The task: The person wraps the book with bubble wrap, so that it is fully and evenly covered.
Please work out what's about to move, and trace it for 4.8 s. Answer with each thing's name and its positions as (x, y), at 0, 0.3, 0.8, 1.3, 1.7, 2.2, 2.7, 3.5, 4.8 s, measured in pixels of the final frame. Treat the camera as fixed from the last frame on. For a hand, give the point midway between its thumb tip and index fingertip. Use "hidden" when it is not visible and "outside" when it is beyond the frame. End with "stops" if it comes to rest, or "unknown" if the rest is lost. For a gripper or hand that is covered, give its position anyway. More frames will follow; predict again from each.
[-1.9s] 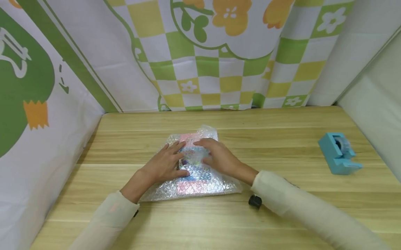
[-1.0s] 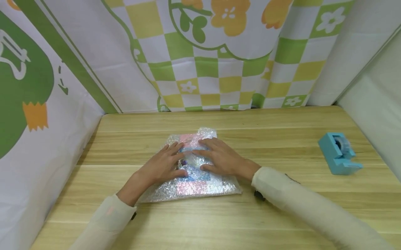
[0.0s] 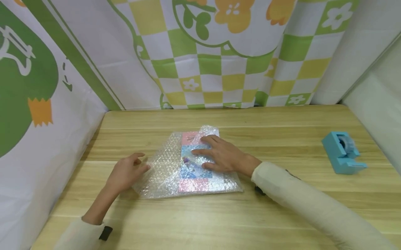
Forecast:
clear bubble wrap sheet: (188, 167) (187, 167) (188, 166) (188, 166) (191, 166) (200, 165) (204, 165) stops
left hand: (151, 159) (150, 165) (149, 169) (149, 164) (158, 160) (174, 154) (194, 156) (208, 162) (207, 171)

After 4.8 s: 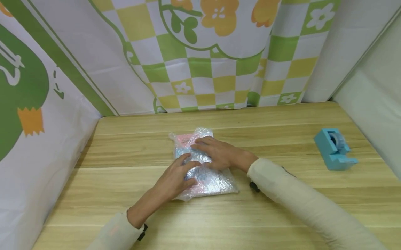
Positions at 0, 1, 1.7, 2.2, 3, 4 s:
right hand: (199, 154) (203, 155) (251, 136) (327, 132) (350, 154) (348, 163)

